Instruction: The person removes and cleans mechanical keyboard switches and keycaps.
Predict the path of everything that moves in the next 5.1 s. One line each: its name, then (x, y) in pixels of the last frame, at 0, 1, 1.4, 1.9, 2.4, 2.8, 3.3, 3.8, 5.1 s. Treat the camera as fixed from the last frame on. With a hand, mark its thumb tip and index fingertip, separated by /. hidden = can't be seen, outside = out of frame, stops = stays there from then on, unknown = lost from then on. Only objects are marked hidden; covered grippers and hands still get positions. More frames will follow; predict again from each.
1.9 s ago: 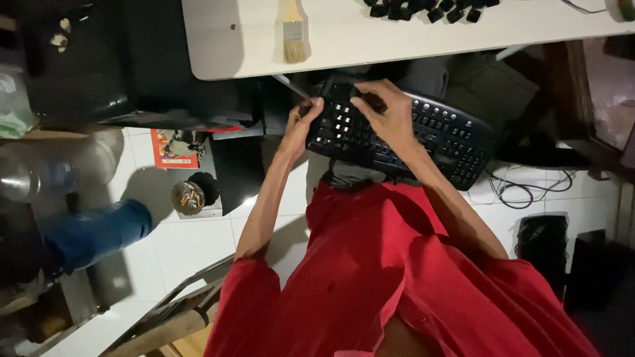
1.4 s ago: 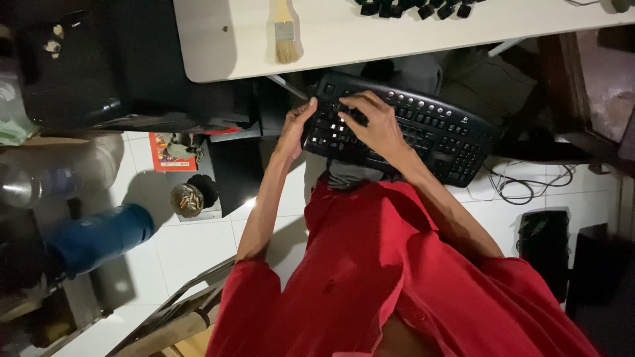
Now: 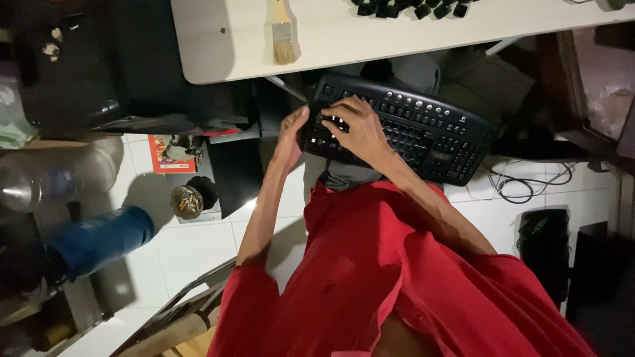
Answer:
black keyboard with silver media buttons: (397, 130) (394, 129) (399, 131) (398, 135) (396, 136) (395, 133) (397, 129) (397, 129) (403, 142)
left hand: (313, 106)/(316, 108) (324, 120)/(323, 126) (323, 115)/(322, 121) (322, 115)/(319, 124) (324, 115)/(321, 121) (320, 115)/(317, 121) (321, 113)/(320, 121) (297, 108)/(314, 114) (326, 117)/(322, 127)
right hand: (326, 119)/(321, 112) (331, 120)/(328, 112) (333, 121)/(332, 113) (328, 123)/(331, 114) (326, 126)/(330, 116) (326, 126)/(328, 121) (331, 124)/(331, 111) (332, 121)/(331, 111) (333, 123)/(337, 121)

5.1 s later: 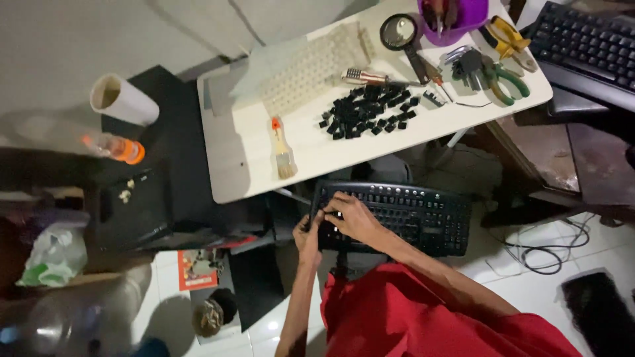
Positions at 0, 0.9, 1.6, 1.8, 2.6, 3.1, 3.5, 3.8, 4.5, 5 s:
black keyboard with silver media buttons: (391, 218) (397, 222) (398, 223) (393, 227) (383, 226) (385, 233) (383, 233) (381, 227) (394, 225) (388, 222)
long black keycap: hidden hidden hidden hidden hidden (393, 97) (399, 127) (402, 143) (428, 153) (426, 161)
left hand: (321, 212)/(320, 221) (323, 217)/(325, 225) (322, 223)/(319, 221) (315, 227)/(314, 225) (304, 230)/(307, 227) (305, 233)/(301, 230) (305, 231)/(301, 229) (304, 225)/(294, 216) (326, 222)/(328, 198) (369, 211)/(381, 182)
right hand: (325, 215)/(328, 213) (324, 218)/(332, 221) (351, 180)/(348, 175) (370, 159)/(366, 156) (398, 98)/(396, 95) (401, 106)/(400, 86) (398, 128)/(401, 120) (402, 141)/(402, 137) (424, 160)/(423, 147) (426, 166)/(423, 153)

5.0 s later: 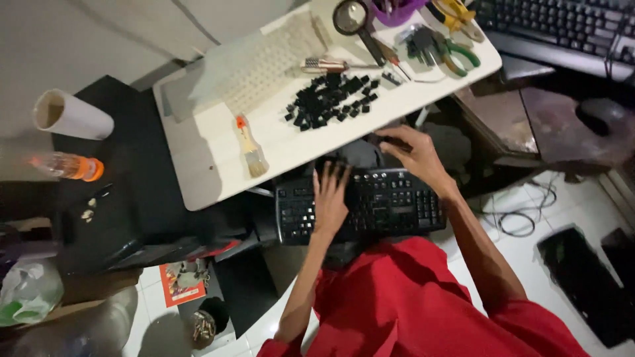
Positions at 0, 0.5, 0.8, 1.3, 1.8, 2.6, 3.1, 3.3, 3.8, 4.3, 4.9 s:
black keyboard with silver media buttons: (360, 205) (367, 205) (365, 203) (358, 204) (351, 202) (357, 197) (355, 204) (351, 202) stops
long black keycap: (383, 140) (389, 144) (385, 150) (384, 157) (390, 181) (385, 197) (395, 116) (386, 88) (373, 75) hidden hidden
left hand: (341, 197)/(348, 167) (371, 175)/(354, 168) (368, 173)/(349, 171) (347, 177)/(334, 172) (349, 180)/(335, 175) (347, 177)/(338, 168) (347, 179)/(335, 169) (345, 177)/(336, 171) (344, 177)/(334, 170) stops
right hand: (384, 145)/(379, 132) (385, 148)/(382, 139) (381, 153)/(378, 142) (380, 163)/(377, 152) (384, 185)/(380, 176) (382, 203)/(376, 194) (391, 121)/(392, 110) (392, 98)/(392, 86) (374, 89)/(371, 80) (348, 79)/(340, 74) (344, 74)/(336, 69)

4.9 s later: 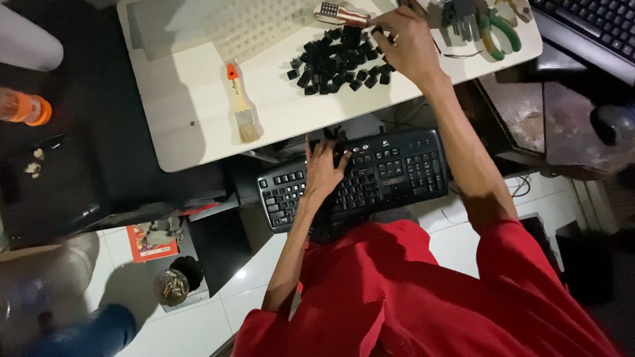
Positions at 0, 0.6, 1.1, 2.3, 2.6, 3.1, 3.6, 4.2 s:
black keyboard with silver media buttons: (353, 179) (353, 180) (352, 178) (348, 192) (347, 192) (362, 160) (359, 136) (335, 133)
small black keycap: (378, 33) (386, 42) (387, 46) (384, 153) (384, 152) (405, 116) (404, 97) (396, 109)
left hand: (347, 154)/(337, 142) (346, 153)/(336, 147) (345, 152)/(334, 144) (267, 218)/(276, 213) (265, 203)/(271, 201) (252, 167)/(263, 168) (249, 124)/(269, 119) (246, 116)/(253, 131)
right hand: (379, 33)/(372, 24) (396, 48)/(390, 32) (394, 56)/(391, 37) (385, 157)/(383, 147) (384, 158)/(383, 146) (402, 124)/(409, 108) (402, 104)/(407, 90) (391, 115)/(398, 102)

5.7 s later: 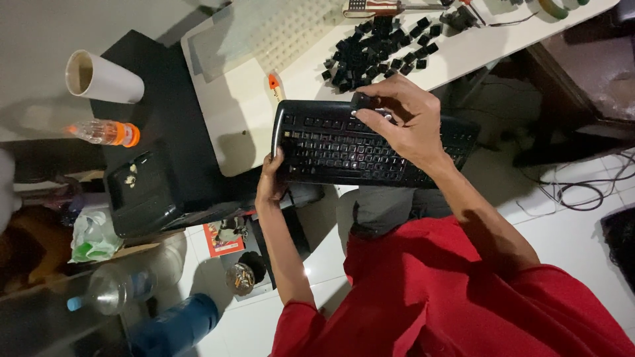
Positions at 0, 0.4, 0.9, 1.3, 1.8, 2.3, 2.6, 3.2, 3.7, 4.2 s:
black keyboard with silver media buttons: (372, 145) (372, 146) (371, 147) (368, 143) (366, 143) (358, 134) (351, 135) (360, 138) (359, 143) (367, 140)
small black keycap: (361, 101) (362, 95) (360, 97) (360, 96) (357, 99) (363, 111) (360, 116) (354, 124) (352, 118) (357, 115)
left hand: (278, 150)/(278, 152) (279, 154)/(279, 156) (275, 165)/(282, 163) (265, 155)/(284, 150) (269, 152)/(279, 157) (272, 159)/(294, 161) (266, 163)/(288, 155) (268, 169)/(292, 160) (266, 157)/(293, 155) (284, 156)/(296, 160)
right hand: (364, 107)/(360, 88) (366, 101)/(363, 84) (366, 104)/(361, 87) (363, 102)/(361, 89) (369, 93)/(345, 105) (372, 119)/(359, 97) (369, 111)/(353, 89) (360, 123)/(343, 107) (350, 121)/(346, 109) (358, 120)/(354, 105)

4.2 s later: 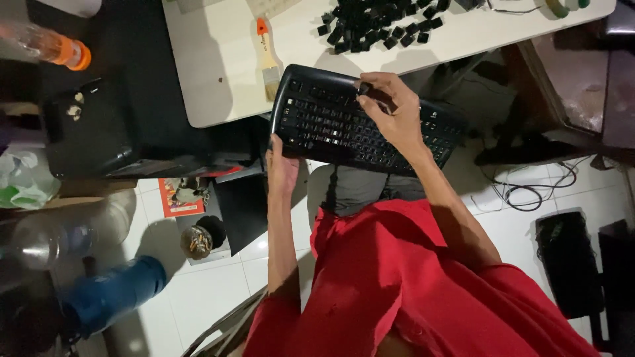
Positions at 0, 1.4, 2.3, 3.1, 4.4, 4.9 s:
black keyboard with silver media buttons: (365, 119) (350, 94) (352, 99) (350, 94) (349, 85) (356, 87)
small black keycap: (364, 88) (380, 65) (369, 72) (312, 84) (310, 87) (310, 81)
left hand: (275, 124)/(286, 130) (275, 42)/(274, 58) (294, 85)/(293, 93) (296, 96)/(294, 84) (293, 95)/(291, 80) (299, 96)/(300, 85)
right hand: (364, 94)/(363, 76) (373, 70)/(379, 51) (362, 73)/(371, 57) (309, 90)/(308, 74) (302, 89)/(309, 80) (307, 88)/(312, 72)

